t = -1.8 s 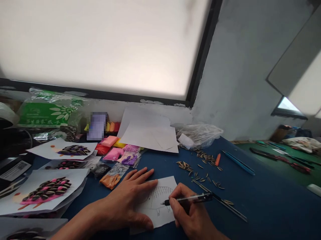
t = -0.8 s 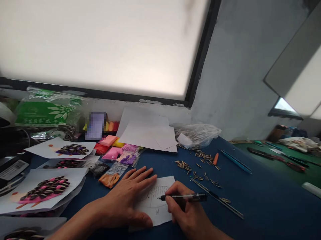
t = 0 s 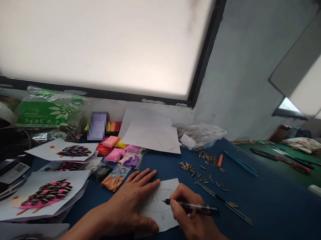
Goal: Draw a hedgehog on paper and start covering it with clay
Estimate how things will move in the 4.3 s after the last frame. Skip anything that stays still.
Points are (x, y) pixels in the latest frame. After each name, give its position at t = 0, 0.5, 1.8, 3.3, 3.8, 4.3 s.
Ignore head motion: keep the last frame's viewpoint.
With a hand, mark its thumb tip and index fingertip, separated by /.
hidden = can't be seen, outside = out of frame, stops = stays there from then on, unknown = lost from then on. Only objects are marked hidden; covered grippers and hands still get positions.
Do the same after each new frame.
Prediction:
black pen: (192, 207) (185, 207) (184, 209) (185, 206) (186, 208) (189, 206)
right hand: (168, 199)/(174, 209) (164, 203)/(168, 210) (165, 204)/(168, 213) (167, 202)/(168, 209) (168, 204)/(169, 210) (170, 201)/(171, 208)

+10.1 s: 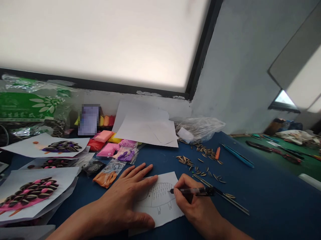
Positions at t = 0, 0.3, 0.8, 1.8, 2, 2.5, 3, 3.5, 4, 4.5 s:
black pen: (193, 191) (193, 192) (195, 189) (193, 190) (194, 190) (195, 186) stops
right hand: (174, 188)/(178, 197) (175, 189)/(178, 197) (177, 185)/(180, 194) (175, 187)/(179, 195) (176, 187)/(180, 195) (176, 185)/(182, 193) stops

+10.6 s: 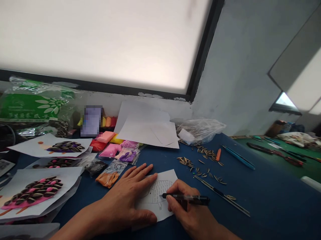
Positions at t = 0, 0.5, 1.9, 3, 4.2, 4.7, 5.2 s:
right hand: (166, 195)/(168, 201) (166, 196)/(169, 202) (168, 199)/(171, 205) (169, 194)/(171, 200) (170, 197)/(173, 202) (172, 198)/(174, 204) (172, 191)/(175, 198)

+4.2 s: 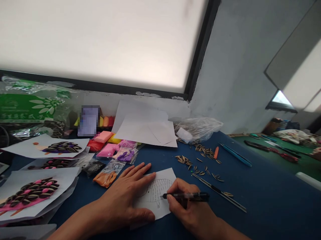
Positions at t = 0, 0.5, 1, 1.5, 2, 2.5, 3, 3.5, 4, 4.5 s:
black pen: (185, 197) (187, 197) (187, 193) (187, 193) (187, 194) (188, 193) (188, 194) (188, 192) (189, 189) (189, 190)
right hand: (168, 195)/(171, 200) (170, 196)/(172, 202) (171, 189)/(173, 196) (169, 189)/(172, 196) (170, 191)/(174, 197) (171, 191)/(175, 198) (170, 194)/(175, 198) (170, 194)/(175, 198) (170, 187)/(174, 194) (170, 188)/(175, 195)

